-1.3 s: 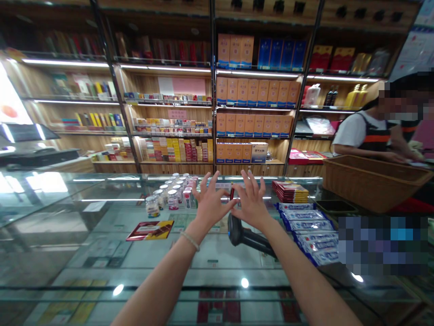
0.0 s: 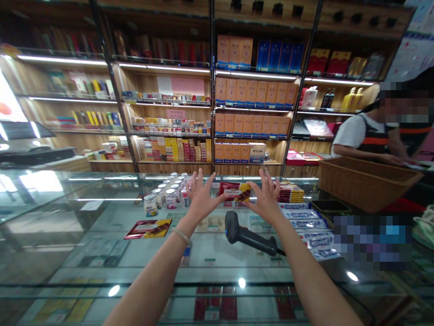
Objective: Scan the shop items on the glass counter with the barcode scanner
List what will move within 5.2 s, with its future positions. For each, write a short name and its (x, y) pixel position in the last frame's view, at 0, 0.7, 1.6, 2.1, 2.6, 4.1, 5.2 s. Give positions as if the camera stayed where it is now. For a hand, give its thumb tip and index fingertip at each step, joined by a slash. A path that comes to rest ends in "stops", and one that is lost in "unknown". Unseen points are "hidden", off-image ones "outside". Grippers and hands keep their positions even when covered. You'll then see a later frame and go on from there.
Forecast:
red and yellow chocolate bar: (235, 192) (234, 192) (274, 184) (289, 174) (290, 176) (289, 187) (289, 187)
left hand: (227, 194)/(215, 176) (221, 202)/(220, 184) (259, 193)/(256, 179) (279, 182)/(273, 172) (282, 185)/(276, 176) (276, 187)/(271, 169) (224, 203)/(223, 188)
right hand: (245, 199)/(248, 184) (246, 200)/(247, 185) (283, 193)/(281, 178) (298, 185)/(293, 171) (299, 187)/(293, 175) (285, 185)/(283, 173) (237, 206)/(238, 194)

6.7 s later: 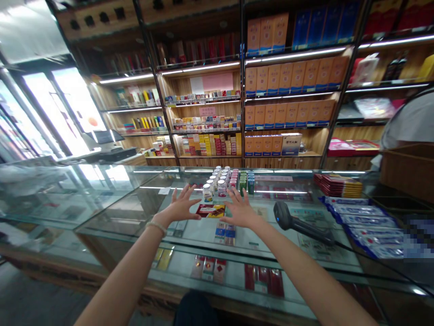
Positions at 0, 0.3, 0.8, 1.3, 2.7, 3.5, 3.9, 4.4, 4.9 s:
red and yellow chocolate bar: (211, 210) (211, 211) (218, 199) (247, 184) (282, 182) (284, 185) (283, 183) (285, 180) (282, 181)
left hand: (199, 219)/(201, 201) (200, 220)/(201, 207) (208, 206)/(204, 191) (235, 190)/(231, 175) (276, 188)/(277, 174) (281, 192)/(281, 175) (281, 194)/(277, 175) (277, 191)/(266, 161) (274, 192)/(272, 174)
right hand: (219, 220)/(224, 204) (219, 220)/(224, 207) (229, 208)/(230, 190) (257, 192)/(259, 176) (284, 191)/(286, 173) (281, 193)/(284, 173) (284, 191)/(288, 174) (288, 188)/(294, 174) (285, 189)/(290, 174)

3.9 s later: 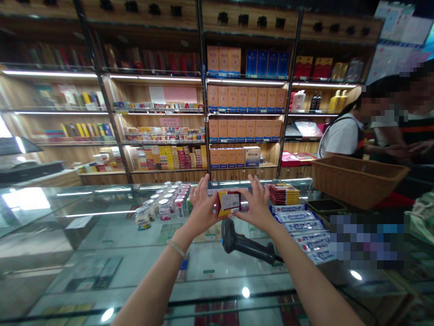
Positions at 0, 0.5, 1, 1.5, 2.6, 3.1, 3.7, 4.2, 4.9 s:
red and yellow chocolate bar: (229, 203) (230, 199) (228, 201) (221, 200) stops
black handheld barcode scanner: (243, 244) (243, 244) (243, 244) (243, 244) (241, 237) (243, 235) (242, 232) (246, 240) (246, 240)
left hand: (229, 214)/(225, 193) (225, 212)/(212, 179) (223, 212)/(220, 192) (218, 210)/(214, 192) stops
right hand: (233, 211)/(236, 192) (237, 207)/(242, 191) (235, 208)/(238, 191) (233, 241)/(237, 216) (240, 244)/(242, 229) (242, 240)/(244, 228) (241, 240)/(245, 231) (236, 248)/(241, 224) (237, 209)/(237, 187)

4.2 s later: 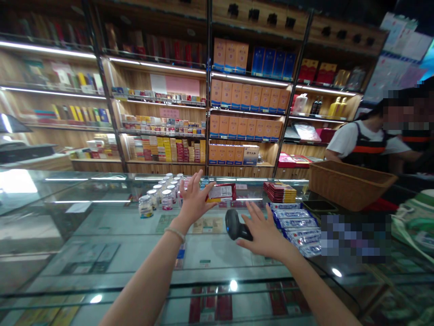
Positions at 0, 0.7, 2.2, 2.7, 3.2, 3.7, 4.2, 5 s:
red and yellow chocolate bar: (221, 193) (222, 194) (228, 196) (226, 196) (228, 193) (231, 191) (230, 192) (251, 187)
left hand: (216, 202)/(213, 185) (216, 203)/(216, 186) (232, 201)/(226, 200) (224, 196)/(223, 200) (219, 191)/(219, 194) (221, 194)/(213, 178) (218, 202)/(217, 183) (241, 195)/(239, 180)
right hand: (237, 239)/(241, 217) (237, 203)/(239, 182) (227, 205)/(230, 189) (225, 204)/(227, 187) (237, 202)/(241, 184) (241, 199)/(244, 184) (242, 201)/(243, 186) (263, 195)/(262, 178)

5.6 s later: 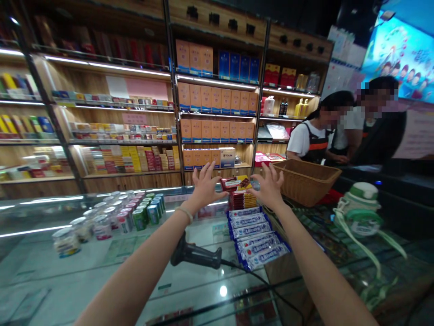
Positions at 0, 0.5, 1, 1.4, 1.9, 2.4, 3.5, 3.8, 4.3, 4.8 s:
red and yellow chocolate bar: (235, 184) (241, 183) (242, 187) (243, 190) (243, 194) stops
left hand: (227, 192)/(221, 182) (236, 189)/(230, 183) (239, 193)/(232, 188) (238, 195)/(231, 190) (237, 198)/(231, 191) (227, 193)/(220, 176) (149, 206)/(150, 195) (144, 220)/(145, 207) (144, 224)/(143, 208) (143, 229)/(141, 209)
right hand: (248, 187)/(252, 179) (254, 186)/(256, 184) (255, 194)/(256, 188) (254, 198)/(255, 191) (254, 199)/(256, 192) (245, 193)/(248, 179) (188, 208)/(191, 192) (186, 216)/(189, 202) (173, 218)/(175, 204) (154, 221)/(153, 207)

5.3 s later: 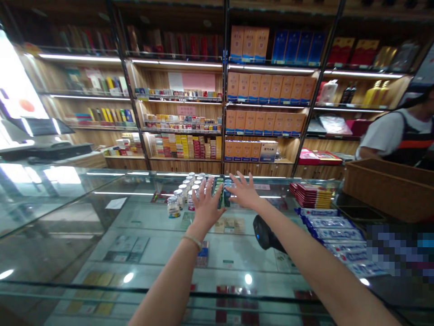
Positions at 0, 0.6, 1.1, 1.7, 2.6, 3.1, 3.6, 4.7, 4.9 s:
black handheld barcode scanner: (271, 239) (271, 239) (271, 239) (271, 239) (271, 235) (274, 230) (269, 238) (269, 227) (266, 231)
small light blue gum pack: hidden hidden (235, 197) (249, 199) (244, 200) (240, 198) stops
left hand: (223, 208)/(222, 186) (225, 208)/(223, 188) (233, 205)/(230, 201) (241, 205)/(239, 199) (238, 203)/(237, 198) (235, 202)/(233, 198) stops
right hand: (230, 199)/(226, 190) (232, 196)/(231, 192) (241, 198)/(241, 193) (258, 201)/(256, 196) (270, 247)/(274, 230) (282, 243)/(276, 229) (280, 257)/(269, 235) (276, 238)/(273, 228) (271, 240)/(272, 232)

